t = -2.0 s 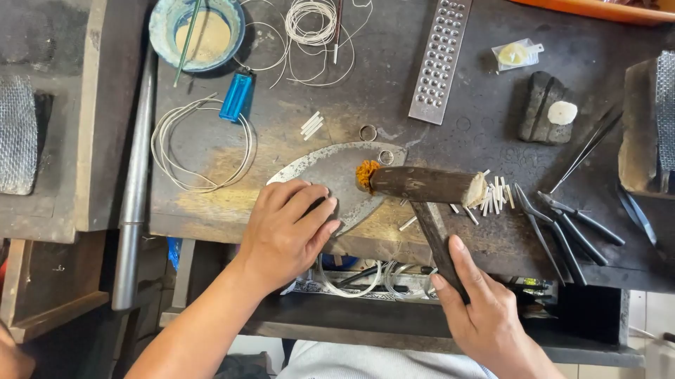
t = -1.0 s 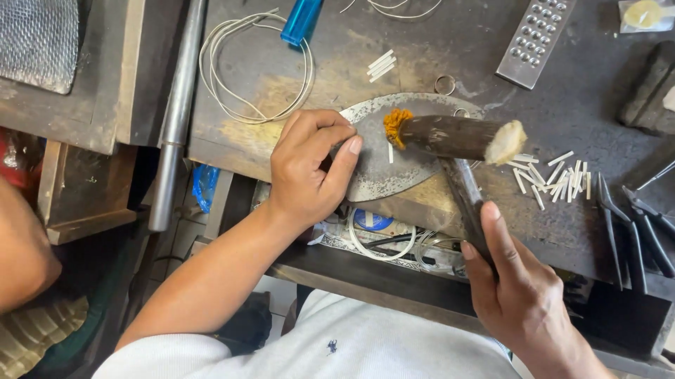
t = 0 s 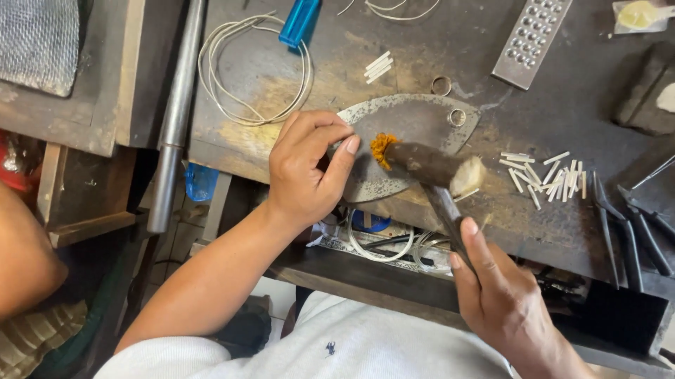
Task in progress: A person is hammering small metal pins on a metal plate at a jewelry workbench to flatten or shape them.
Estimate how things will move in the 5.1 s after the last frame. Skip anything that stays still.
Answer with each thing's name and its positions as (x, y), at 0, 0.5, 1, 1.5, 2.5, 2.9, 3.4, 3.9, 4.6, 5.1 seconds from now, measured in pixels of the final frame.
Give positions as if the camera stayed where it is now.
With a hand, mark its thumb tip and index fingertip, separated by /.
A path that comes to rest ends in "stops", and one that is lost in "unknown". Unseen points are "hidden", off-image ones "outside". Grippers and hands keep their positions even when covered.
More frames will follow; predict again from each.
wooden hammer with orange cloth band: (435, 186) (473, 170) (463, 89) (453, 87) (439, 152) (441, 183) (432, 182) (381, 147) (370, 139) (437, 67)
small silver pin: (394, 152) (397, 151) (417, 220) (413, 223) (384, 160) (371, 164) hidden hidden hidden (402, 200)
left hand: (352, 139)/(354, 134) (399, 196)/(393, 163) (402, 232)/(405, 227) (402, 219)/(397, 224) (364, 165)/(364, 179) (357, 162)/(343, 182) (359, 164)/(347, 176) (372, 184)/(366, 194) (383, 188)/(381, 199) (386, 203)/(388, 208)
right hand: (455, 264)/(471, 228) (471, 259)/(506, 222) (433, 225)/(486, 147) (425, 227)/(477, 143) (457, 246)/(479, 195) (466, 260)/(486, 226) (463, 257)/(476, 222) (405, 235)/(430, 190) (401, 204)/(423, 168) (412, 202)/(470, 134)

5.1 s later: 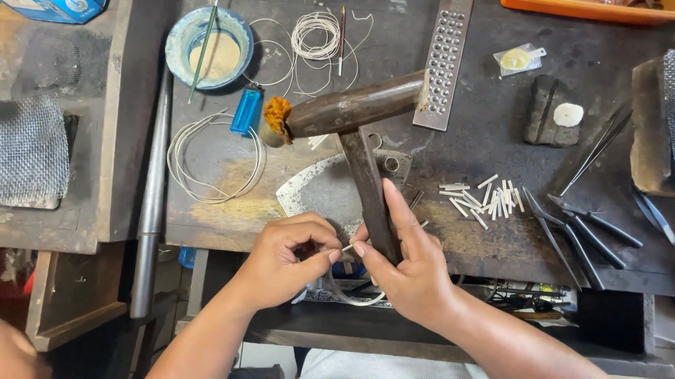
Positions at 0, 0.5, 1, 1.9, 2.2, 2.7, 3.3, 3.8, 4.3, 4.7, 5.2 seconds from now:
wooden hammer with orange cloth band: (352, 135) (364, 151) (387, 223) (421, 205) (405, 219) (380, 219) (517, 174) stops
small silver pin: (347, 247) (334, 217) (330, 216) (322, 215) (314, 218) (312, 221) hidden hidden hidden hidden hidden
wide silver ring: (374, 141) (374, 141) (374, 141) (374, 141) (374, 141) (374, 141) (374, 141) (374, 141) (373, 139) (376, 143) (368, 153)
left hand: (336, 252)/(339, 256) (319, 225)/(322, 230) (318, 222)/(313, 230) (310, 220)/(313, 214) (283, 207)/(291, 204) (303, 221)/(301, 204) (327, 229)/(325, 227) (325, 135)/(308, 116) (369, 137)/(360, 121) (377, 132)/(378, 141) (370, 147)/(375, 136)
right hand: (361, 246)/(391, 182) (395, 251)/(409, 194) (429, 293)/(430, 255) (446, 284)/(462, 249) (432, 287)/(444, 253) (421, 289)/(424, 250) (499, 257)/(526, 204) (500, 254)/(509, 206) (498, 252)/(509, 201) (499, 251)/(504, 207) (499, 252)/(508, 203)

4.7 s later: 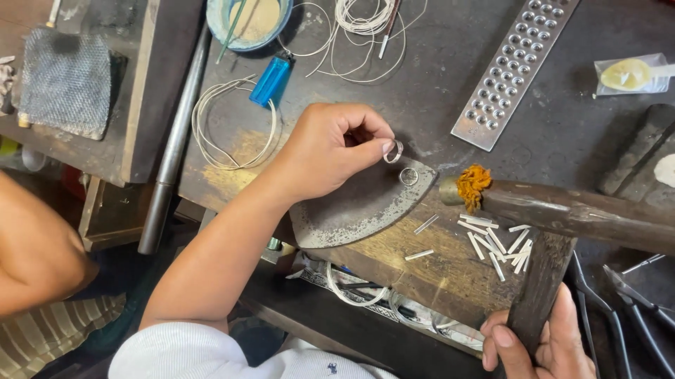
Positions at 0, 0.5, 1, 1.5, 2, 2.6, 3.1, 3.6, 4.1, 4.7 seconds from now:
wooden hammer with orange cloth band: (557, 236) (560, 235) (564, 231) (561, 229) (570, 228) stops
wide silver ring: (392, 152) (383, 160) (384, 158) (385, 155) (382, 156) (382, 155) (378, 152) stops
left hand: (389, 143)/(386, 154) (378, 157)/(388, 145) (374, 156)/(384, 148) (368, 157)/(381, 137) (362, 153)/(377, 135) (359, 160)/(372, 143) (360, 160)/(370, 140) (354, 148)/(376, 133) (348, 140)/(379, 134) (352, 144)/(377, 133)
right hand: (498, 318)/(527, 269) (497, 320)/(534, 266) (497, 324)/(553, 262) (498, 329)/(559, 277) (501, 325)/(556, 265) (497, 321)/(548, 258) (495, 321)/(547, 260) (499, 322)/(554, 262) (497, 320)/(551, 259) (496, 319)/(543, 262)

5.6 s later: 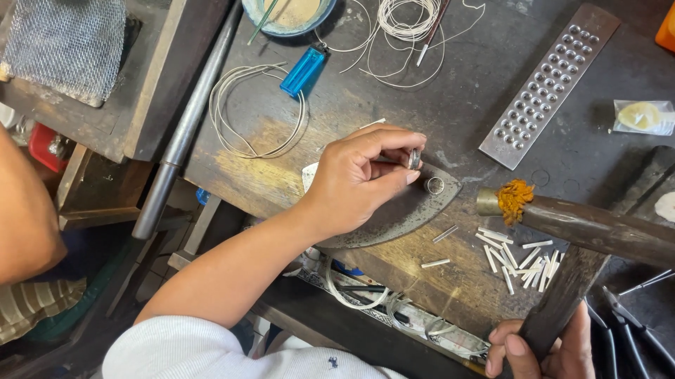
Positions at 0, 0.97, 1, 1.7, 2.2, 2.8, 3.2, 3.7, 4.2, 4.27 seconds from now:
left hand: (412, 173)/(424, 142) (408, 168)/(425, 140) (408, 168)/(425, 140) (408, 165)/(427, 153) (409, 166)/(430, 154) (408, 169)/(430, 154) (415, 182)/(427, 147) stops

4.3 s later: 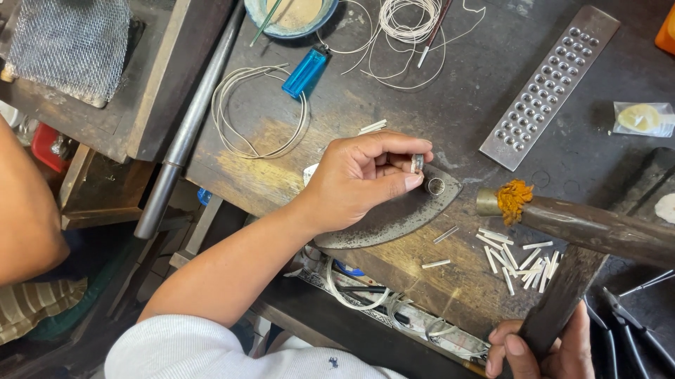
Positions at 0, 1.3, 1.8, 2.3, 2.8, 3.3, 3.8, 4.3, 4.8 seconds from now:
wooden hammer with orange cloth band: (587, 249) (581, 250) (571, 243) outside outside outside (591, 291) (432, 253) (469, 246)
wide silver ring: (418, 163) (424, 159) (426, 155) stops
left hand: (417, 181)/(429, 149) (430, 171)/(439, 148) (435, 157)/(444, 133) (448, 194)/(453, 188) (497, 273)/(501, 279) (430, 260)/(430, 281) (320, 223)/(325, 218) (323, 251)/(321, 230) (317, 236)/(321, 239)
right hand: (513, 330)/(559, 278) (513, 331)/(550, 281) (512, 336)/(576, 293) (580, 348)/(660, 317) (582, 340)/(655, 305) (573, 345)/(649, 308) (502, 377)/(575, 361) (423, 338)/(456, 312) (443, 342)/(488, 310)

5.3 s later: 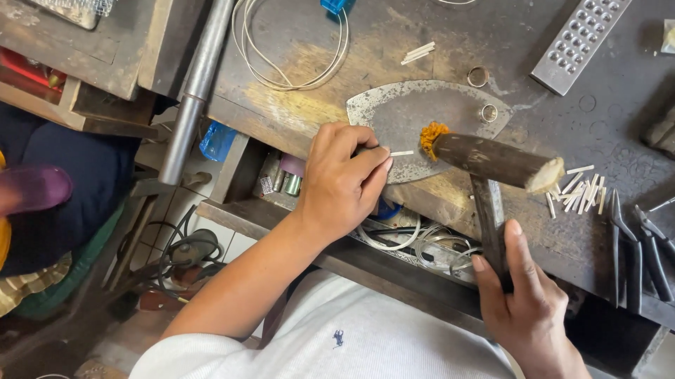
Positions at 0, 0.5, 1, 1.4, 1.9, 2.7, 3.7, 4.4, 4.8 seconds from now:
wooden hammer with orange cloth band: (485, 180) (487, 172) (460, 174) (441, 178) (484, 171) (482, 157) (457, 176) (489, 149) (457, 160)
small silver pin: (401, 154) (399, 144) (399, 144) (400, 142) (401, 139) (404, 134) hidden (410, 133) (415, 141)
left hand: (389, 156)/(386, 156) (364, 139)/(371, 135) (365, 140)/(370, 136) (359, 140)/(366, 139) (387, 157)/(388, 150) (387, 157)/(381, 142) (377, 152)/(374, 143) (411, 185)/(405, 166) (397, 162)/(391, 157)
right hand: (481, 264)/(516, 232) (484, 255)/(524, 226) (466, 250)/(496, 218) (455, 251)/(479, 218) (479, 249)/(519, 220) (473, 242)/(514, 212) (465, 252)/(496, 221) (479, 240)/(521, 203) (462, 245)/(492, 206)

